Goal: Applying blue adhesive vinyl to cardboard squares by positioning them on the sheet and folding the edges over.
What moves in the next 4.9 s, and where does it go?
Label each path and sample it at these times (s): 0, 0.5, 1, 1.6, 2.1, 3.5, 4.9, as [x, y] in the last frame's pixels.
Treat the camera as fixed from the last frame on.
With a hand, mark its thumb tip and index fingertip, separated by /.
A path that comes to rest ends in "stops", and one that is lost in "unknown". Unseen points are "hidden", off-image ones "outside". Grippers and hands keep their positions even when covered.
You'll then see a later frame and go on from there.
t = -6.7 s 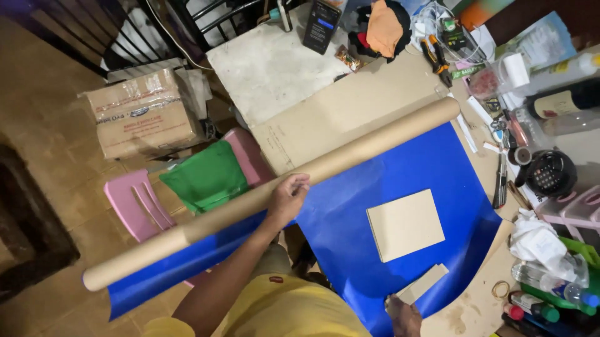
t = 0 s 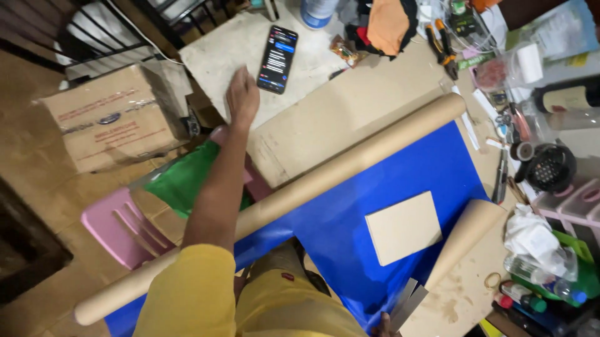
narrow cardboard strips: hidden [426, 283] [443, 253] [494, 271] [497, 265] [491, 262] [487, 275]
cardboard square: [404, 228] [404, 228] [405, 226] [474, 238] [471, 241] [360, 216] [360, 216]
cardboard square: hidden hidden hidden hidden hidden [468, 236] [426, 170]
left hand: [250, 79]/[247, 67] [281, 149]/[282, 132] [373, 219]/[372, 199] [446, 247]/[445, 225] [442, 240]/[440, 226] [440, 245]/[438, 222] [432, 240]/[447, 231]

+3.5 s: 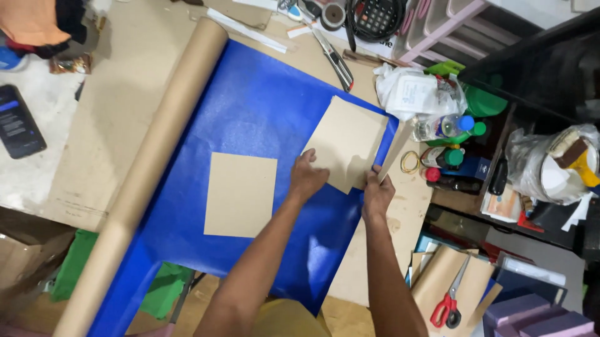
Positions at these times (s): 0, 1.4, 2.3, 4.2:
narrow cardboard strips: [395, 150] [399, 165] [312, 198] [373, 248]
cardboard square: [343, 143] [260, 106] stops
cardboard square: hidden [353, 140] [353, 140] [330, 218]
left hand: [323, 171]/[315, 150] [318, 171]/[323, 153] [206, 209]/[195, 195] [260, 250]/[265, 244]
right hand: [371, 171]/[375, 167] [374, 183]/[375, 179] [303, 224]/[303, 218] [362, 255]/[360, 244]

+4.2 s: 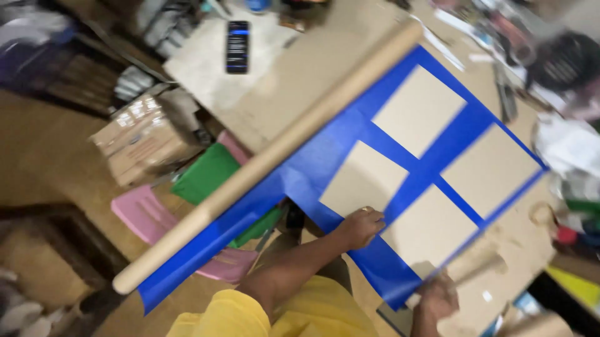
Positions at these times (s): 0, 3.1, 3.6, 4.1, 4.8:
narrow cardboard strips: [464, 279] hidden hidden hidden [421, 217]
left hand: [371, 225]/[376, 223] [261, 88]/[259, 72] [262, 89]/[260, 72] [263, 96]/[263, 80] [344, 159]/[351, 148]

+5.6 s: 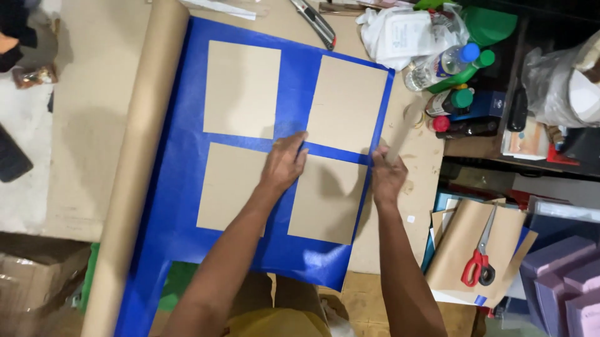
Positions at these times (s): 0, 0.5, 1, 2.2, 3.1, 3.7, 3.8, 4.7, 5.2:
roll of blue adhesive vinyl: [220, 164] [222, 164] [220, 174] [213, 181] stops
narrow cardboard strips: [403, 133] [367, 233] [373, 240] [401, 136] [403, 138] [262, 137] [263, 138] [277, 137] [277, 138]
cardboard square: [242, 90] [242, 90] [242, 90] [242, 90] [242, 90] [236, 104] [237, 104] [251, 98] [252, 98]
cardboard square: [346, 105] [348, 106] [348, 106] [340, 115] stops
left hand: [301, 151]/[301, 135] [138, 258]/[102, 231] [129, 279]/[99, 254] [301, 156]/[302, 144] [296, 155]/[298, 144] [198, 154]/[194, 134] [199, 152]/[196, 129] [199, 139]/[203, 110] [197, 138]/[201, 111]
right hand: [374, 154]/[379, 150] [347, 251]/[350, 250] [348, 255]/[352, 254] [365, 157]/[372, 157] [366, 158]/[373, 156] [260, 160]/[254, 156] [255, 162]/[250, 157] [261, 159]/[256, 150] [260, 158]/[255, 148]

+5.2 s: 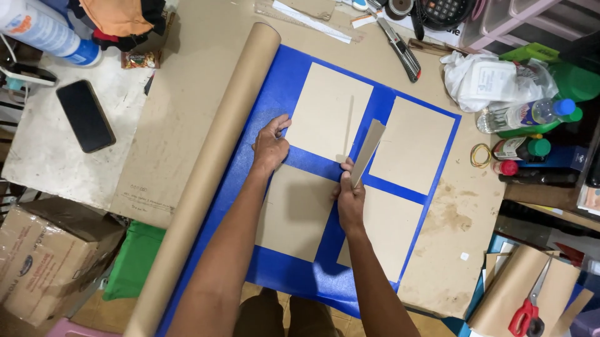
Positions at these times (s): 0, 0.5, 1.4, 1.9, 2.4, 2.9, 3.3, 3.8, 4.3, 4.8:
narrow cardboard strips: [367, 154] [366, 152] [369, 153] [368, 154] [446, 255] [439, 262] [441, 265] [441, 267] [442, 267] [414, 268]
left hand: [280, 141]/[287, 117] [283, 141]/[289, 123] [277, 142]/[286, 130] [277, 141]/[286, 130] [332, 238]/[339, 227] [335, 260]/[343, 247] [332, 264]/[343, 251] [331, 266]/[343, 253] [330, 267]/[343, 253] [288, 256]/[296, 241]
right hand: [347, 170]/[341, 159] [348, 171]/[342, 159] [350, 170]/[344, 159] [349, 171]/[345, 160] [409, 259]/[413, 258] [401, 268]/[408, 268] [400, 272]/[408, 271] [399, 271]/[408, 271] [399, 271]/[407, 271] [384, 277]/[379, 273]

